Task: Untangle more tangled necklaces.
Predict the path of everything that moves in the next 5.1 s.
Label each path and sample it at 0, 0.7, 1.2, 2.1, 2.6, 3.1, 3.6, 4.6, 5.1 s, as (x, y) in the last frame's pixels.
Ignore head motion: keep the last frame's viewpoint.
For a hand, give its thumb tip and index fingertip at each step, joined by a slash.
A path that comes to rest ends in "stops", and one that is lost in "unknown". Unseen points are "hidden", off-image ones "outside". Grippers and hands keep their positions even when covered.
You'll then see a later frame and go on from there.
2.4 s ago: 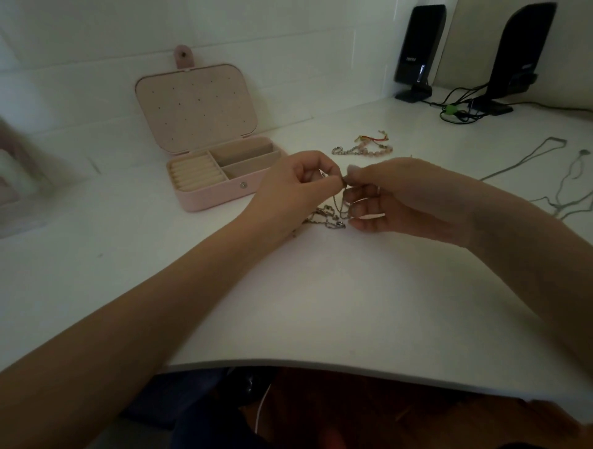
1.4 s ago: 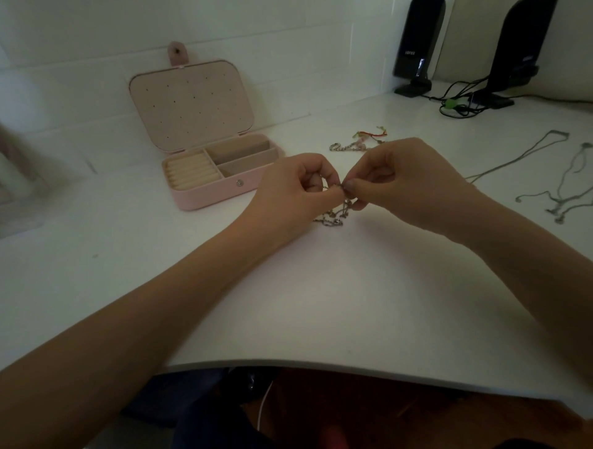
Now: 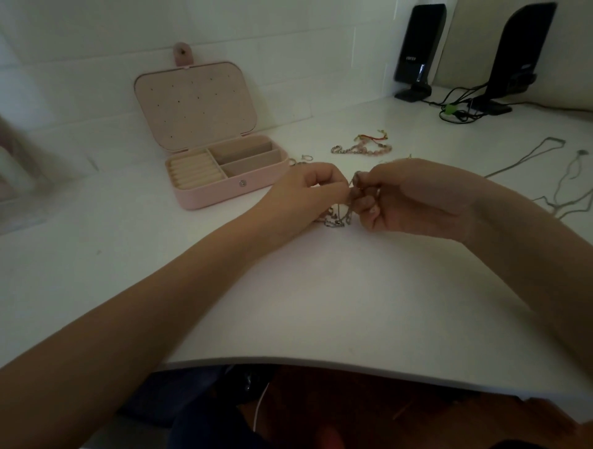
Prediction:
thin chain necklace with dark teardrop pendant: (345, 204) (336, 193) (342, 186) (395, 199) (374, 178) (395, 188) (378, 192) (355, 195) (358, 202)
left hand: (345, 192)/(342, 195) (327, 180)/(321, 188) (300, 153)/(308, 170) (271, 130)/(291, 139) (266, 133)/(275, 145) (261, 140)/(283, 142) (365, 169)/(369, 182) (348, 170)/(330, 168) (366, 187)/(353, 185)
right hand: (351, 182)/(357, 177) (345, 167)/(344, 176) (357, 153)/(374, 164) (373, 158)/(371, 170) (379, 158)/(387, 186) (393, 126)/(382, 168) (377, 142)/(360, 143) (352, 176)/(356, 183) (346, 177)/(351, 186)

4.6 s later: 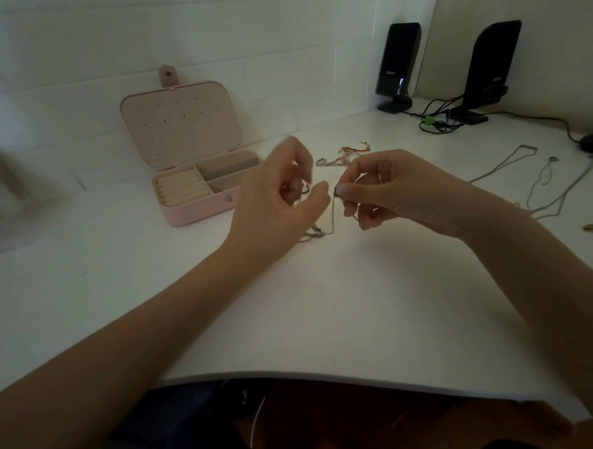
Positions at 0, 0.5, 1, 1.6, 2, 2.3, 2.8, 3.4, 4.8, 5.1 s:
thin chain necklace with dark teardrop pendant: (335, 208) (339, 214) (339, 211) (334, 203) (332, 203) (333, 204) (332, 205) (327, 208) (319, 221) (319, 224)
left hand: (327, 185)/(308, 184) (346, 200)/(333, 199) (332, 198)/(333, 204) (323, 189)/(317, 193) (325, 183)/(328, 181) (321, 178)/(326, 190) (312, 175)/(319, 191) (324, 179)/(324, 193) (323, 190)/(320, 203) (329, 198)/(326, 205)
right hand: (332, 190)/(337, 197) (326, 191)/(332, 199) (338, 163)/(335, 188) (345, 147)/(346, 167) (340, 158)/(342, 158) (334, 175)/(331, 170) (325, 181)/(325, 189) (326, 191)/(325, 183) (332, 188)/(325, 188) (329, 194)/(325, 199)

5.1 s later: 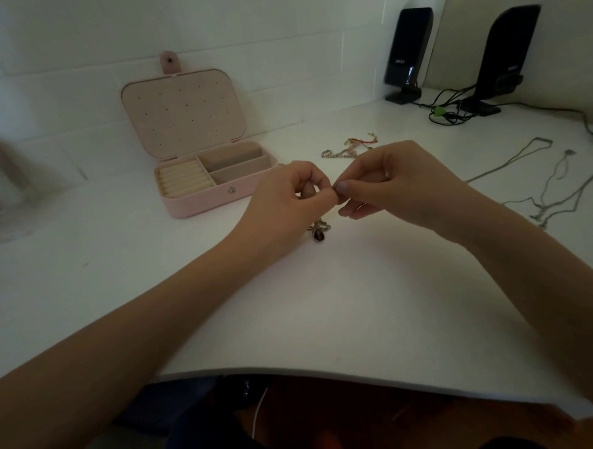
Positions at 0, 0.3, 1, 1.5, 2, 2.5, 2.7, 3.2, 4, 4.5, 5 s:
thin chain necklace with dark teardrop pendant: (324, 218) (326, 217) (325, 199) (329, 192) (328, 196) (329, 210) stops
left hand: (335, 190)/(332, 198) (333, 190)/(333, 204) (327, 189)/(327, 192) (337, 178)/(332, 185) (332, 183)/(333, 187) (335, 196)/(331, 201) (332, 197)/(329, 200) (329, 198)/(328, 202) (333, 185)/(331, 190) (329, 184)/(327, 195) (331, 188)/(327, 191)
right hand: (336, 187)/(331, 192) (335, 192)/(336, 196) (342, 171)/(347, 172) (335, 180)/(328, 191) (333, 185)/(334, 195) (330, 190)/(334, 194) (332, 195)/(335, 201) (334, 196)/(327, 193) (337, 192)/(336, 195) stops

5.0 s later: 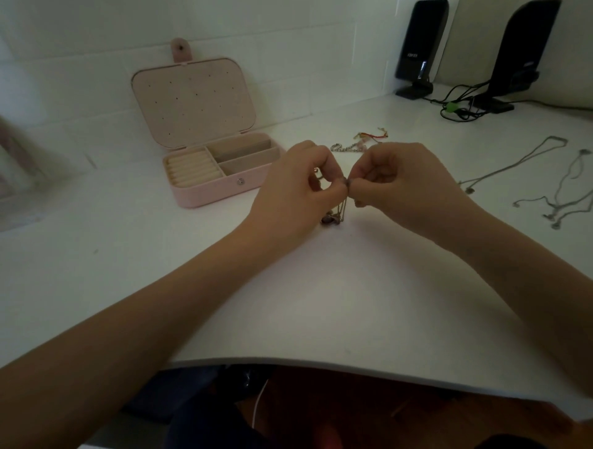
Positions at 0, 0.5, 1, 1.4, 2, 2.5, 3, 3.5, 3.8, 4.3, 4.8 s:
left hand: (342, 182)/(338, 184) (345, 180)/(341, 190) (347, 189)/(340, 189) (346, 177)/(352, 177) (349, 190)/(346, 197) (351, 200)/(347, 205) (344, 198)/(343, 198) (346, 202)/(341, 196) (349, 194)/(348, 187) (349, 192)/(347, 197) (352, 190)/(345, 189)
right hand: (345, 184)/(347, 186) (347, 180)/(345, 178) (348, 188)/(348, 192) (349, 178)/(348, 187) (346, 189)/(347, 191) (345, 195)/(346, 195) (347, 191)/(347, 194) (351, 193)/(350, 195) (357, 180)/(356, 185) (351, 185)/(352, 187) (356, 184)/(353, 191)

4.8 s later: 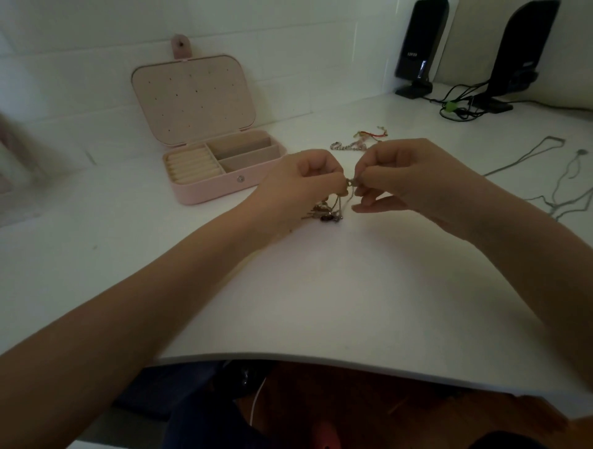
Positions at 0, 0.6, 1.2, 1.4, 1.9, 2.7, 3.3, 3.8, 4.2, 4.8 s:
thin chain necklace with dark teardrop pendant: (341, 200) (340, 199) (341, 202) (342, 201) (344, 203) (343, 203) (357, 180) (366, 169) (372, 175) (359, 184)
left hand: (352, 188)/(345, 186) (348, 183)/(343, 180) (346, 189)/(345, 190) (350, 188)/(347, 188) (350, 187)/(346, 190) (346, 193)/(344, 194) (331, 172)/(332, 181) (343, 174)/(351, 167) (332, 184)/(359, 173) (363, 173)/(356, 180)
right hand: (356, 181)/(352, 188) (346, 174)/(343, 185) (362, 161)/(361, 163) (346, 173)/(343, 182) (351, 185)/(348, 190) (362, 164)/(359, 172) (371, 162)/(383, 163) (371, 147)/(381, 156) (378, 144)/(396, 152) (355, 150)/(363, 166)

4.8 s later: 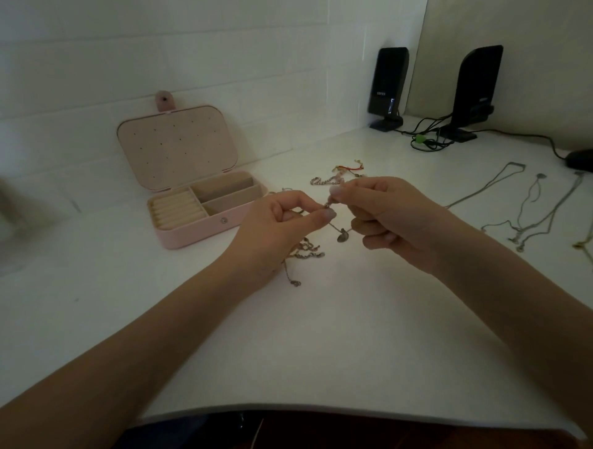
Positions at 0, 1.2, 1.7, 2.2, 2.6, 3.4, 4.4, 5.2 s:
thin chain necklace with dark teardrop pendant: (334, 224) (328, 219) (325, 224) (329, 236) (349, 227) (344, 220) (378, 189) (362, 205)
left hand: (336, 214)/(330, 220) (311, 204)/(307, 215) (346, 218)/(352, 222) (268, 198)/(292, 189) (309, 202)/(319, 188) (308, 181)/(323, 200) (221, 190)/(241, 181) (354, 189)/(371, 192)
right hand: (328, 192)/(335, 207) (334, 175)/(332, 208) (343, 169)/(320, 179) (376, 171)/(384, 179) (351, 166)/(332, 178) (340, 179)/(327, 172) (397, 159)/(389, 155) (370, 145)/(367, 146)

